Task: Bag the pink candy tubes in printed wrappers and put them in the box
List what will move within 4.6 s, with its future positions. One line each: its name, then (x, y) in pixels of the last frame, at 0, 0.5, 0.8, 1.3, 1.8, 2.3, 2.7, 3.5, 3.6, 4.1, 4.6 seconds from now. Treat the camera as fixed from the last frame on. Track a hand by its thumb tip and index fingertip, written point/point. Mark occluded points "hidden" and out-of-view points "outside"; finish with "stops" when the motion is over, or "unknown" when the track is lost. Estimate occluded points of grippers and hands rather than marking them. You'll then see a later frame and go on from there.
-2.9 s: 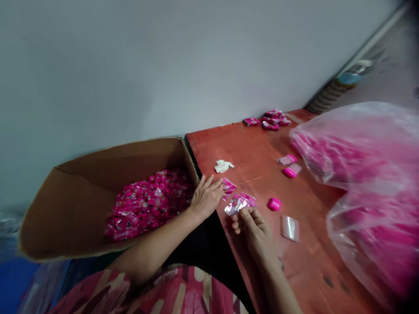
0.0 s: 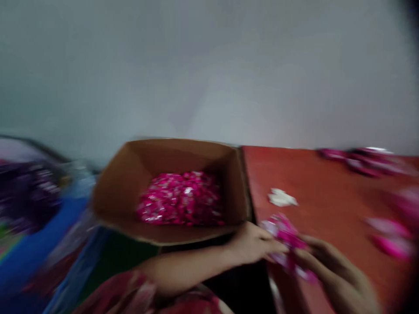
printed pink wrapper: (288, 242) (310, 247) (308, 244) (308, 248) (321, 247) (337, 255) (348, 272) hidden hidden hidden hidden
candy tube with pink cap: (395, 247) (395, 247) (393, 248) (352, 289) (327, 278) (335, 280) (343, 285) hidden hidden hidden hidden
printed pink wrapper: hidden hidden hidden hidden hidden hidden hidden (321, 270) (321, 270) (322, 269) (335, 266)
left hand: (293, 253)/(280, 259) (304, 243)/(293, 248) (301, 232)/(300, 233) (302, 230)/(300, 229) (325, 249)/(317, 249) (357, 281)/(343, 278) (363, 295)/(350, 300) (294, 235)/(289, 227) (300, 243)/(298, 227) (307, 257)/(320, 254) (341, 277)/(328, 279)
right hand: (292, 245)/(294, 239) outside/(390, 233) (398, 250)/(391, 246) (381, 305)/(356, 288) (338, 293)/(328, 277) (344, 300)/(353, 290) (359, 307)/(362, 297) (343, 297)/(335, 290) (344, 296)/(333, 289) (346, 296)/(340, 289) (360, 276)/(363, 268)

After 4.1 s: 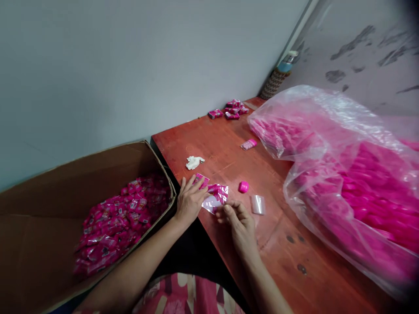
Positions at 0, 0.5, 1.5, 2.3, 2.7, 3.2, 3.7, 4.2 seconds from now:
candy tube with pink cap: (249, 144) (249, 144) (237, 169) (220, 202) (220, 203) (217, 203) (213, 204) (209, 205)
printed pink wrapper: (215, 198) (216, 191) (205, 190) (213, 185) (216, 185) (213, 186) (209, 188) (204, 187)
left hand: (211, 196)/(212, 189) (218, 196)/(217, 202) (198, 176)/(199, 178) (215, 188)/(216, 193) (222, 195)/(218, 204) (219, 196)/(217, 203) (216, 196)/(215, 204) (213, 196)/(211, 203)
right hand: (227, 205)/(227, 202) (224, 189)/(228, 181) (234, 168)/(234, 176) (216, 208)/(215, 209) (218, 207)/(216, 212) (214, 209)/(214, 214) (212, 210)/(212, 215) (213, 212)/(210, 206)

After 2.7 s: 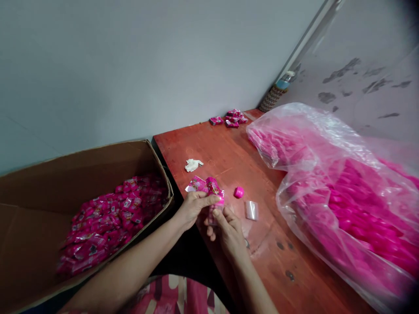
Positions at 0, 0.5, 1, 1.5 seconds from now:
candy tube with pink cap: (216, 206) (213, 205) (209, 206) (206, 206)
printed pink wrapper: (213, 188) (211, 189) (207, 190) (202, 189)

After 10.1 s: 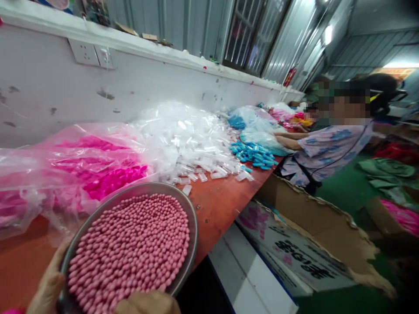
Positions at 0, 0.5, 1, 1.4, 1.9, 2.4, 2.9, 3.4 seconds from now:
metal bowl of pink candies: (130, 251) (136, 251) (142, 251) (146, 251) (139, 253) stops
clear plastic tube: hidden hidden hidden (141, 234) (106, 242) outside outside outside
right hand: outside (208, 180)/(207, 179) (195, 177)/(193, 174) (143, 233)/(144, 239) (105, 255)/(109, 247) (46, 261)/(48, 261) outside outside

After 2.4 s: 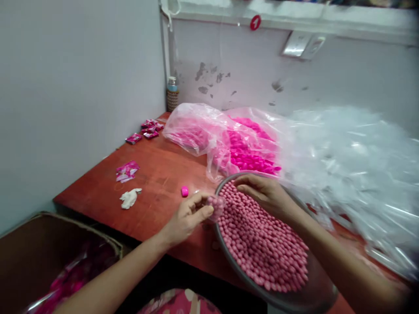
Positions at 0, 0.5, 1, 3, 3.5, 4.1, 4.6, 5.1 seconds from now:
pink tube cap: (185, 191) (179, 190) (184, 191) (192, 180) stops
clear plastic tube: (197, 196) (197, 196) hidden (236, 186) (244, 199) (266, 206) (262, 203) (254, 194)
clear plastic tube: (215, 208) (156, 212) (180, 199) (187, 183) stops
left hand: (213, 208)/(217, 202) (153, 210)/(159, 203) (176, 202)/(182, 197) (190, 180)/(191, 179) (213, 181)/(216, 172) (262, 210)/(265, 200) (262, 204)/(265, 204) (254, 195)/(257, 193)
right hand: (236, 187)/(231, 186) (181, 194)/(181, 192) (181, 194)/(182, 191) (241, 191)/(232, 178) (244, 210)/(236, 194) (271, 213)/(268, 202) (283, 165)/(277, 164) (287, 169)/(283, 170)

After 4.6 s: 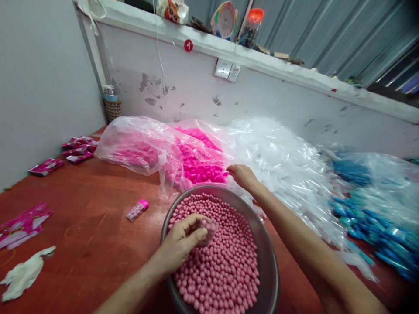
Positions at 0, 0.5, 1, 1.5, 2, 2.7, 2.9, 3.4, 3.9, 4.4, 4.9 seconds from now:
clear plastic tube: (208, 230) (200, 221) (196, 224) (208, 233) (204, 240) (206, 240) (204, 242) (204, 244) (154, 204) (148, 212) (148, 212)
pink tube cap: hidden (227, 174) (209, 216) (216, 227) (211, 238) (213, 233) (209, 235) (207, 238) (157, 195) (155, 204) (155, 204)
clear plastic tube: hidden hidden hidden hidden hidden hidden hidden hidden hidden (281, 213) (232, 238)
left hand: (209, 230)/(213, 226) (202, 220)/(205, 214) (199, 220)/(200, 216) (211, 241)/(220, 235) (207, 245)/(216, 241) (204, 239)/(213, 226) (205, 240)/(216, 229) (208, 246)/(217, 236) (158, 202)/(156, 196) (211, 224)/(210, 202) (231, 263)/(227, 277)
right hand: (229, 173)/(225, 172) (231, 177)/(230, 178) (209, 226)/(208, 214) (215, 243)/(218, 228) (210, 248)/(217, 248) (213, 239)/(200, 229) (213, 240)/(203, 233) (215, 247)/(210, 242) (272, 211)/(271, 211) (289, 220)/(286, 209) (250, 223)/(248, 221)

